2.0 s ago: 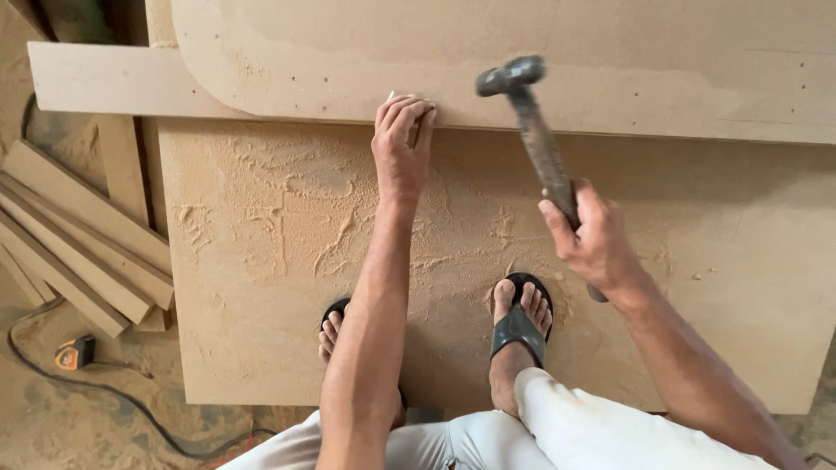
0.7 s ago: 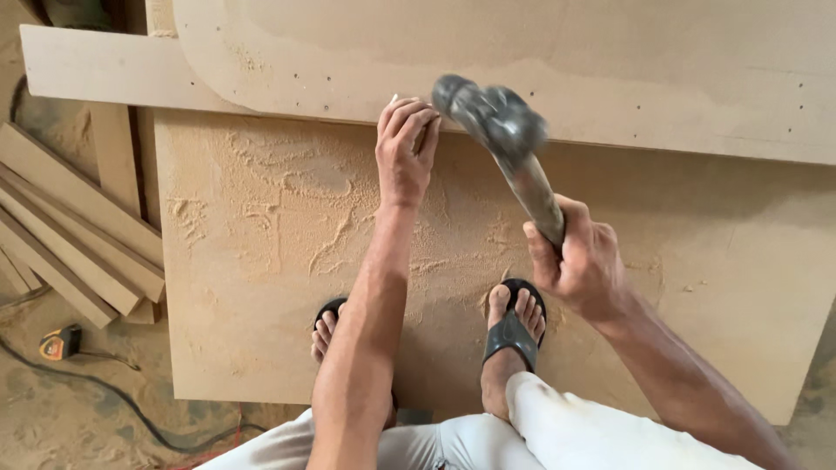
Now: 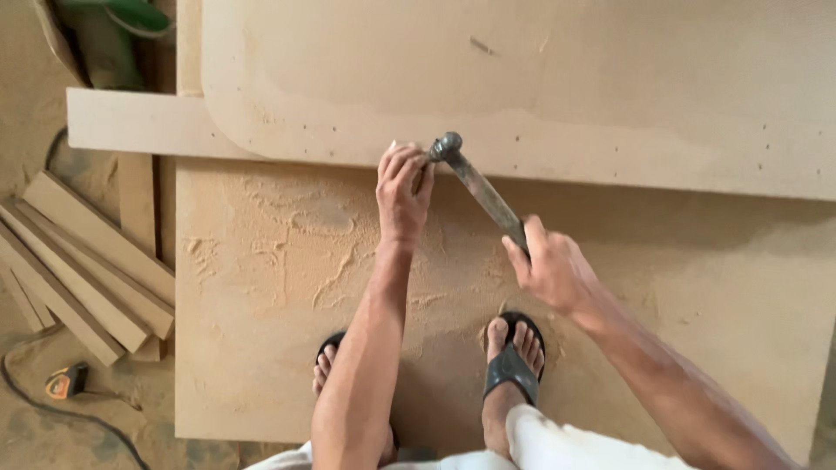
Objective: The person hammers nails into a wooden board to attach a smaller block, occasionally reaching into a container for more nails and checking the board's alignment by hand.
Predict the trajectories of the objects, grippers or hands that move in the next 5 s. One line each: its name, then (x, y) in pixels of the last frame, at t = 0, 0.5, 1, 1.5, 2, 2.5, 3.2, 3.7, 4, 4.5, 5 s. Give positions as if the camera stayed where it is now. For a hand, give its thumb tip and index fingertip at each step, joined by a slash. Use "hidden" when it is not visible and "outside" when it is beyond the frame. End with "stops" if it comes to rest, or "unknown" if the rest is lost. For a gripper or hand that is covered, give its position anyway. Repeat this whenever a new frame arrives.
ball-peen hammer: (486, 196) (498, 181) (489, 195) (492, 179) (501, 184) (504, 172) (533, 202) (498, 210) (576, 208) (561, 211) (499, 199)
small steel nail: (430, 155) (429, 158) (433, 165) (437, 172) (440, 178) stops
left hand: (432, 162)/(428, 155) (426, 159)/(424, 152) (408, 193)/(418, 157) (410, 203)/(415, 212) (413, 204)/(420, 201) (417, 208)/(419, 204) (416, 206)/(419, 208) (418, 212)/(420, 217) (414, 214)/(417, 218) (415, 216)/(418, 216) (411, 224)/(414, 217)
right hand: (508, 237)/(527, 232) (510, 231)/(527, 219) (510, 228)/(519, 220) (511, 227)/(523, 224) (525, 228)/(540, 228) (520, 229)/(531, 220) (527, 237)/(530, 232) (519, 243)/(527, 239) (536, 241)/(539, 237) (538, 241)/(547, 233) (514, 239)/(520, 240)

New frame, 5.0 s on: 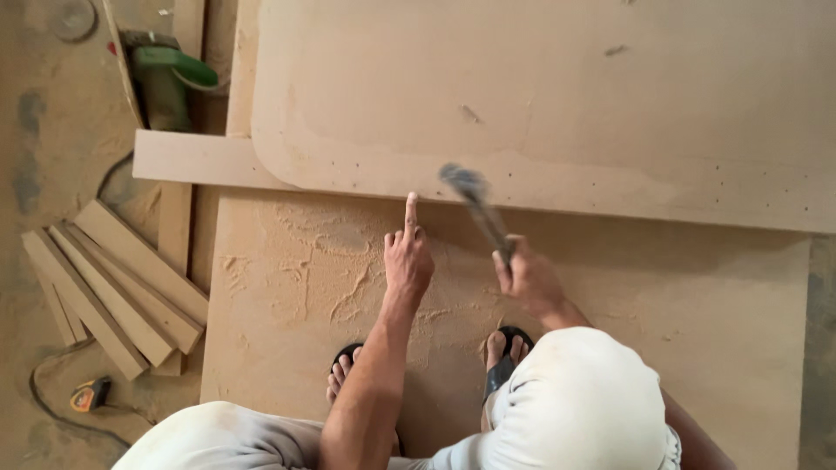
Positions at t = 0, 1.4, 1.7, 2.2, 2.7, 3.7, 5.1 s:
ball-peen hammer: (489, 222) (479, 221) (566, 236) (530, 241) (517, 232) (477, 204) (531, 229)
left hand: (413, 246)/(416, 241) (408, 239)/(413, 232) (409, 239)/(414, 229) (407, 242)/(415, 229) (408, 240)/(415, 227) (406, 229)/(412, 218) (431, 165)/(428, 159)
right hand: (501, 256)/(507, 258) (488, 257)/(495, 262) (506, 249)/(509, 259) (503, 257)/(506, 266) (504, 262)/(508, 264) (486, 248)/(499, 245) (518, 255)/(514, 265)

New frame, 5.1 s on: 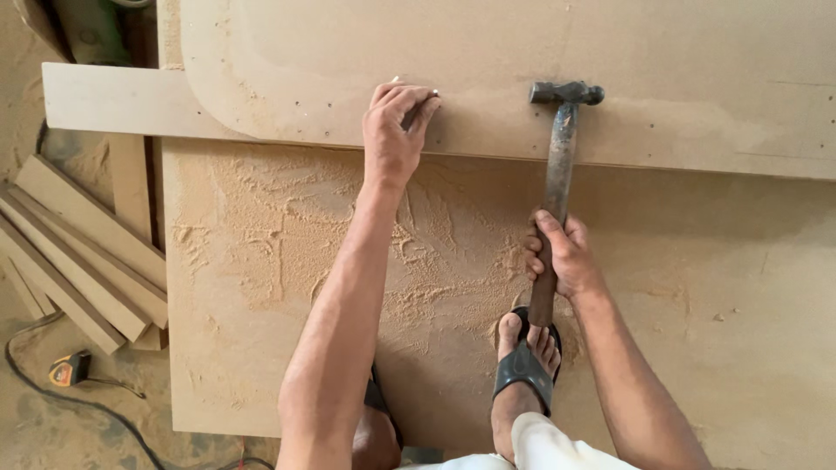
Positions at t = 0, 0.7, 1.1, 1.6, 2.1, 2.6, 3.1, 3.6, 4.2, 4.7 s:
ball-peen hammer: (558, 183) (557, 188) (529, 146) (535, 125) (562, 118) (577, 125) (639, 109) (660, 66) (502, 167) (508, 163)
small steel nail: (435, 94) (445, 99) (445, 106) (441, 106) (442, 112) (439, 115) stops
left hand: (437, 100)/(434, 92) (443, 104)/(439, 96) (444, 111)/(440, 101) (441, 112)/(435, 103) (442, 117)/(438, 107) (439, 119)/(436, 112) (430, 130)/(430, 117) (397, 189)/(409, 145) stops
right hand: (540, 215)/(535, 225) (540, 216)/(534, 225) (545, 197)/(559, 194) (545, 191)/(568, 191) (547, 187)/(568, 191) (549, 197)/(560, 199) (579, 182)/(586, 187) (587, 161)/(588, 171) (512, 196)/(524, 200) (517, 192)/(530, 200)

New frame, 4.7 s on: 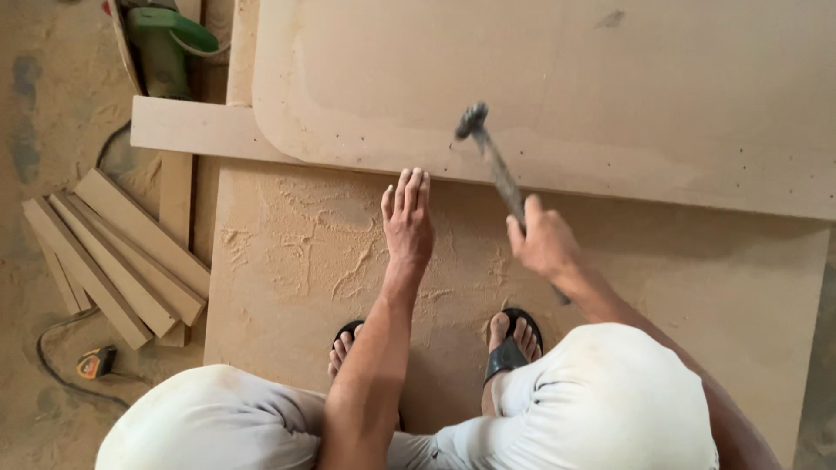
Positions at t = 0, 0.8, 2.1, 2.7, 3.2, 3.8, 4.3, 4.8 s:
ball-peen hammer: (504, 183) (561, 155) (539, 173) (484, 186) (475, 181) (490, 165) (486, 185) (521, 205)
right hand: (512, 206)/(524, 213) (524, 194)/(528, 202) (513, 212)/(518, 212) (491, 214)/(501, 215) (486, 216)/(496, 220) (496, 213)/(505, 214) (489, 219)/(504, 222) (521, 234)/(524, 241)

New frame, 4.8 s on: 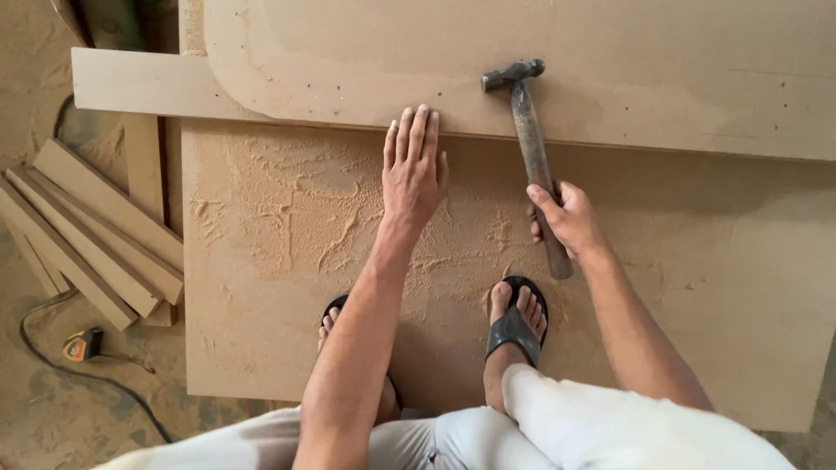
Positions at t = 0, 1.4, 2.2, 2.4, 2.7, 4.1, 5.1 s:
ball-peen hammer: (534, 157) (398, 121) (383, 135) (491, 173) (663, 225) (696, 197) (696, 197)
left hand: (429, 149)/(421, 112) (301, 180)/(289, 129) (311, 186)/(298, 127) (334, 161)/(319, 116) (483, 196)/(524, 149) (540, 163)/(556, 132) outside
right hand: (532, 190)/(535, 197) (415, 185)/(409, 147) (428, 196)/(412, 149) (504, 230)/(513, 182) (636, 263)/(685, 225) (693, 188)/(740, 157) outside

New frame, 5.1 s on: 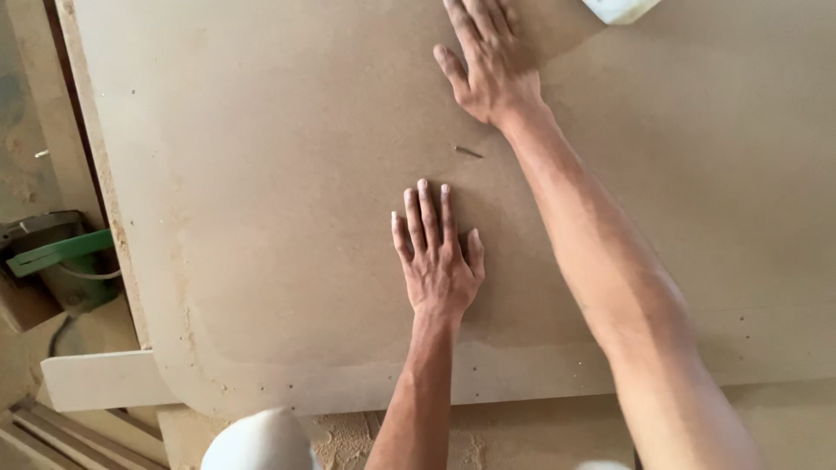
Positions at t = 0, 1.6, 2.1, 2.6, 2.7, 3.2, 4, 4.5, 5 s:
ball-peen hammer: (614, 405) (614, 405) (614, 405) (614, 405) (614, 405) (614, 405) (609, 418) (621, 410) outside
white plastic container of nails: (620, 7) (620, 7) (606, 54) (593, 97) (585, 131) (672, 303) outside outside outside
long dark nail: (468, 151) (527, 118) hidden hidden hidden hidden hidden hidden hidden
left hand: (470, 232)/(439, 190) (465, 235)/(425, 192) (465, 233)/(426, 190) (450, 219)/(411, 173) (449, 221)/(412, 176) (440, 246)/(407, 199) (602, 341)/(547, 307) (598, 331)/(577, 298) outside
right hand: (441, 55)/(454, 3) (528, 122)/(540, 115) unknown

